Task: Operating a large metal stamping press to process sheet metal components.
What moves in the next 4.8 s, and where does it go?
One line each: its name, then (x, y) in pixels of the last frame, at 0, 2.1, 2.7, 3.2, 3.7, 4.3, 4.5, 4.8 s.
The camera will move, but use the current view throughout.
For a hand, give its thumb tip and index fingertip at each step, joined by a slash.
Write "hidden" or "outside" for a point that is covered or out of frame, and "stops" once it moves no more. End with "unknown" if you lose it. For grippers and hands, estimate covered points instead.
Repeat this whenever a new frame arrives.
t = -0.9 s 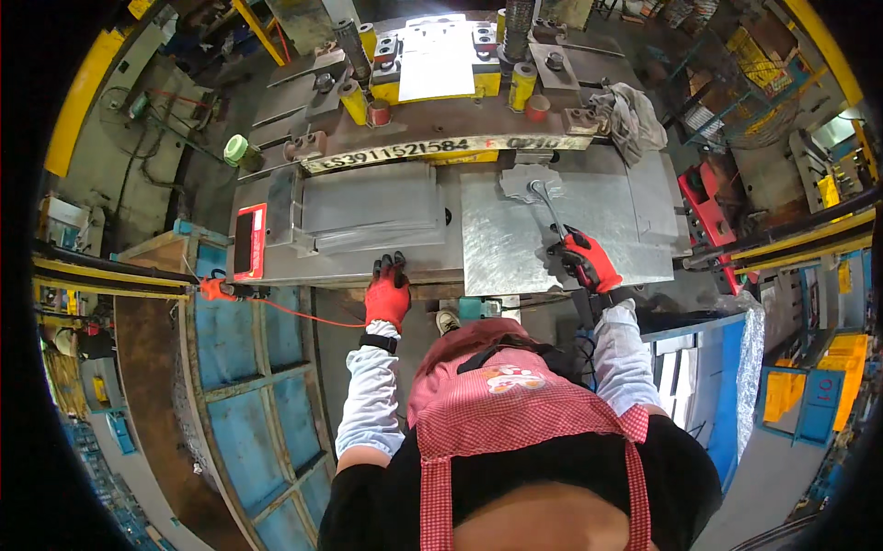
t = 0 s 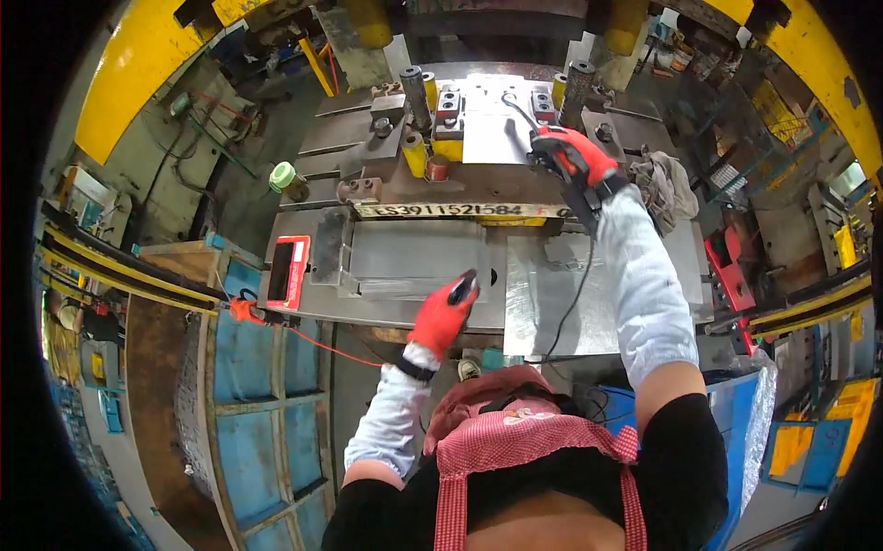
metal pickup tool: (527, 117) (534, 135) (632, 297) (630, 299) (634, 298) (631, 297) (626, 300) (647, 282)
metal sheet with punched cutouts: (497, 124) (491, 144) (496, 145) stops
left hand: (475, 290)/(469, 277) (462, 186)/(492, 187) (460, 180)/(491, 179) stops
right hand: (545, 147)/(540, 142) (546, 171)/(539, 156) (623, 327)/(626, 311) (622, 323)/(624, 316) (623, 323)/(625, 315) (622, 323)/(627, 308) (622, 332)/(631, 312) (631, 322)/(635, 296)

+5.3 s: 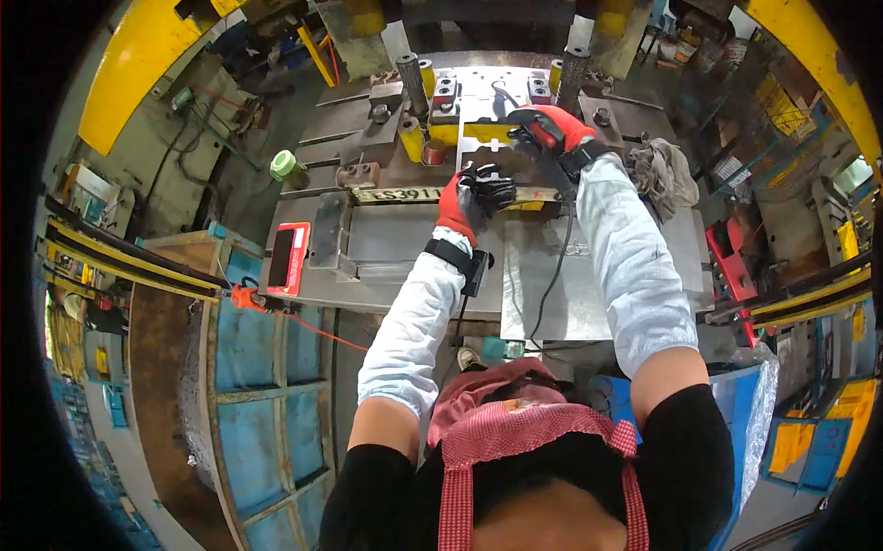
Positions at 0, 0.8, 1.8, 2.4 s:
metal pickup tool: (513, 103) (604, 245) (474, 228) (490, 305)
metal sheet with punched cutouts: (490, 127) (346, 332) hidden hidden
blank rectangular metal sheet: (400, 236) (400, 236) (400, 236) (393, 297)
left hand: (450, 172)/(480, 169) (334, 417)/(330, 402) (440, 302)/(457, 299) (411, 333)/(411, 314)
right hand: (507, 119)/(501, 124) (607, 274)/(603, 277) (494, 255)/(494, 250) (547, 331)/(522, 296)

